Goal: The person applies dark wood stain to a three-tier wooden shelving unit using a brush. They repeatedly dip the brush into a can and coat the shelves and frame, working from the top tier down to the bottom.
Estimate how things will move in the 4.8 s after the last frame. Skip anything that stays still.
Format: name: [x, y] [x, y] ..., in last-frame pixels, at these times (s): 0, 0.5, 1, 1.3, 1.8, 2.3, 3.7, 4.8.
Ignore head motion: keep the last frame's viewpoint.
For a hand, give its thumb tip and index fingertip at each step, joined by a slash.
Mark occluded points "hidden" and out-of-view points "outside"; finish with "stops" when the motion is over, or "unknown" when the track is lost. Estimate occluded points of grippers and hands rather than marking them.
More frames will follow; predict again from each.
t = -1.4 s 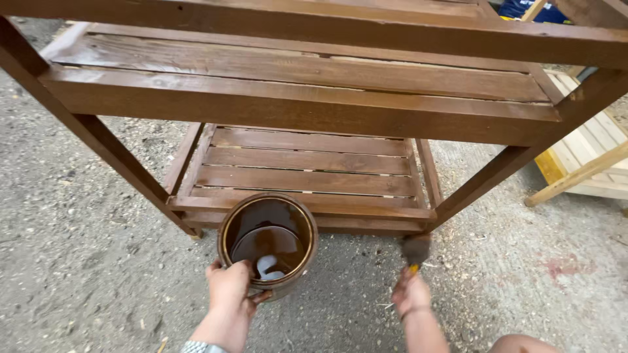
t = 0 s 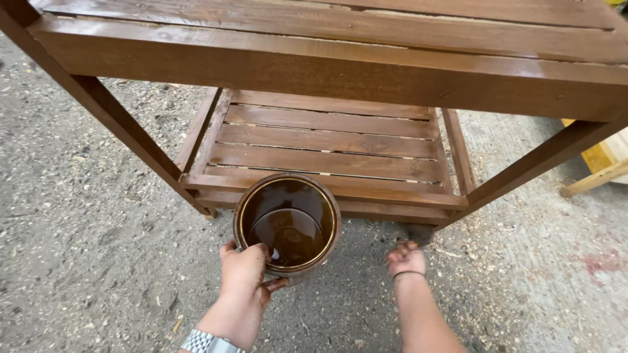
open can of brown stain: [287, 226] [292, 225] [294, 224] [296, 223] [263, 212] [161, 253] hidden hidden
yellow-handled stain brush: [417, 236] [421, 238] [408, 240] [416, 245] [375, 225] [195, 169] hidden hidden
left hand: [266, 251]/[239, 238] [271, 252]/[242, 237] [273, 252]/[246, 235] [273, 246]/[249, 235] [240, 242]/[214, 236] [146, 295]/[109, 302] unknown
right hand: [404, 232]/[406, 239] [413, 233]/[409, 237] [404, 232]/[401, 239] [406, 241]/[402, 246] [370, 224]/[373, 224] [188, 162]/[187, 149] unknown

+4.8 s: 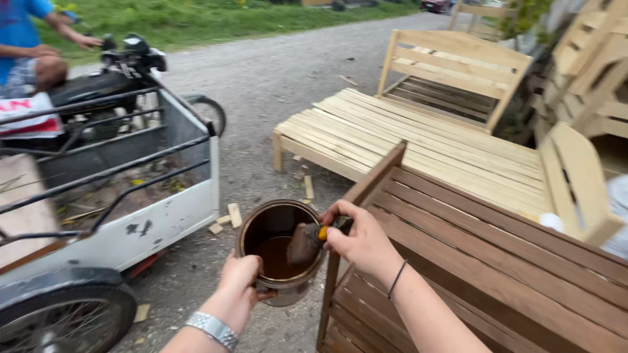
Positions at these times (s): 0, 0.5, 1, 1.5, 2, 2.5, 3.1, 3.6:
open can of brown stain: [281, 249] [285, 253] [283, 253] [288, 211] [300, 197] [285, 198] [292, 194] [290, 194]
yellow-handled stain brush: [314, 238] [285, 252] [293, 217] [335, 205] [398, 180] [394, 190] stops
left hand: [261, 261]/[254, 242] [266, 270]/[241, 250] [265, 271]/[247, 256] [276, 224]/[263, 209] [282, 206]/[278, 204] [274, 209]/[257, 201] [286, 206]/[264, 199] [282, 205]/[262, 199]
right hand: [330, 230]/[326, 224] [288, 245]/[282, 244] [324, 192]/[312, 195] [361, 216]/[354, 197] [414, 192]/[408, 199] [402, 196]/[399, 201] [396, 185]/[392, 189] [396, 189]/[393, 190]

